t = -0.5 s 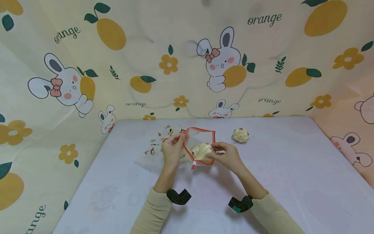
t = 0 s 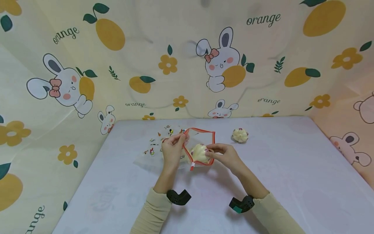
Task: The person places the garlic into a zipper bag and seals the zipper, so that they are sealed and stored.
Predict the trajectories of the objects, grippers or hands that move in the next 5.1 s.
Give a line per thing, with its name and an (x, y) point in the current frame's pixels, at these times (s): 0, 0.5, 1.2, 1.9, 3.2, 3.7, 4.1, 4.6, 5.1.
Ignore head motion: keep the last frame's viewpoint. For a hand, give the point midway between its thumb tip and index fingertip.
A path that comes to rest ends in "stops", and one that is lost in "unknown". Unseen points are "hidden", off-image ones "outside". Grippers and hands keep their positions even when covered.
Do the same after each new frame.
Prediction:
right hand: (209, 150) (207, 152) (202, 156) (208, 152) (232, 133) (239, 131) (245, 129) (250, 129) (251, 130)

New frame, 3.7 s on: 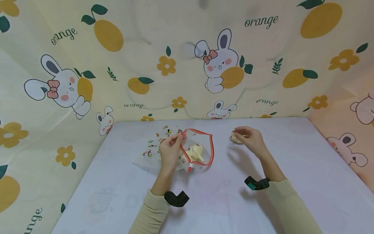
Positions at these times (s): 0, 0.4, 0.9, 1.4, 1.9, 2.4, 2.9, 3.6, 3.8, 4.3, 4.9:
right hand: (238, 131) (243, 130) (248, 130) (250, 131) (248, 132) (246, 133) (244, 134) stops

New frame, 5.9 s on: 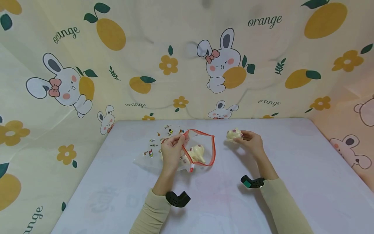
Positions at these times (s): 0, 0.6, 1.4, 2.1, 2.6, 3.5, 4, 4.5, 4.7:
garlic bulb: (234, 135) (232, 135) (228, 135) (226, 136) (224, 136) (219, 139) (213, 143) (210, 144) (209, 145)
right hand: (241, 135) (238, 135) (235, 136) (233, 136) (231, 136) (225, 139) (219, 144) (215, 146) (214, 147)

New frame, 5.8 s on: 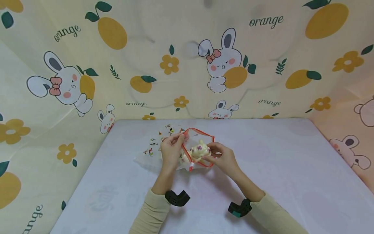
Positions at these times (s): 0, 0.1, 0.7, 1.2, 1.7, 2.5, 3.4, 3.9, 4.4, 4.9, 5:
garlic bulb: (201, 150) (201, 150) (198, 151) (197, 151) (194, 147) (194, 146) (199, 149) stops
left hand: (188, 133) (188, 133) (188, 133) (188, 133) (188, 133) (192, 136) (193, 137) (194, 140) stops
right hand: (207, 152) (207, 152) (207, 152) (206, 154) (203, 155) (202, 153) (208, 159) (211, 166) (205, 177) (196, 178) (196, 178)

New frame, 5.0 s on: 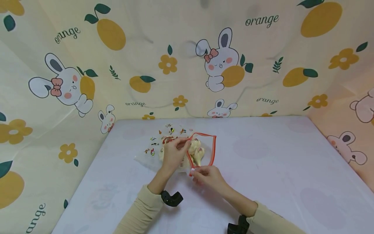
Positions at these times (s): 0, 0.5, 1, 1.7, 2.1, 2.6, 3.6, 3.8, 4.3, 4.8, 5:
left hand: (195, 140) (197, 143) (197, 147) (198, 147) (195, 155) (186, 174) (188, 187) (193, 187) (196, 187) stops
right hand: (195, 175) (196, 176) (196, 177) (212, 158) (208, 161) (211, 164) (212, 167) (212, 167) (212, 165) (211, 167) (213, 169)

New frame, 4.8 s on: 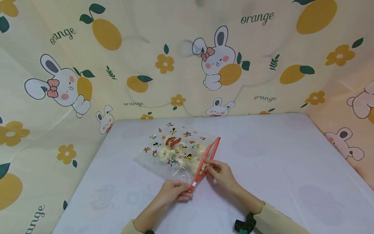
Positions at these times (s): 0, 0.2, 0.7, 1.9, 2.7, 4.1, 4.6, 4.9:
left hand: (195, 186) (195, 186) (199, 185) (210, 180) (212, 181) stops
right hand: (210, 165) (212, 167) (207, 180) (208, 180) (211, 179) (212, 163) (214, 158) (214, 156)

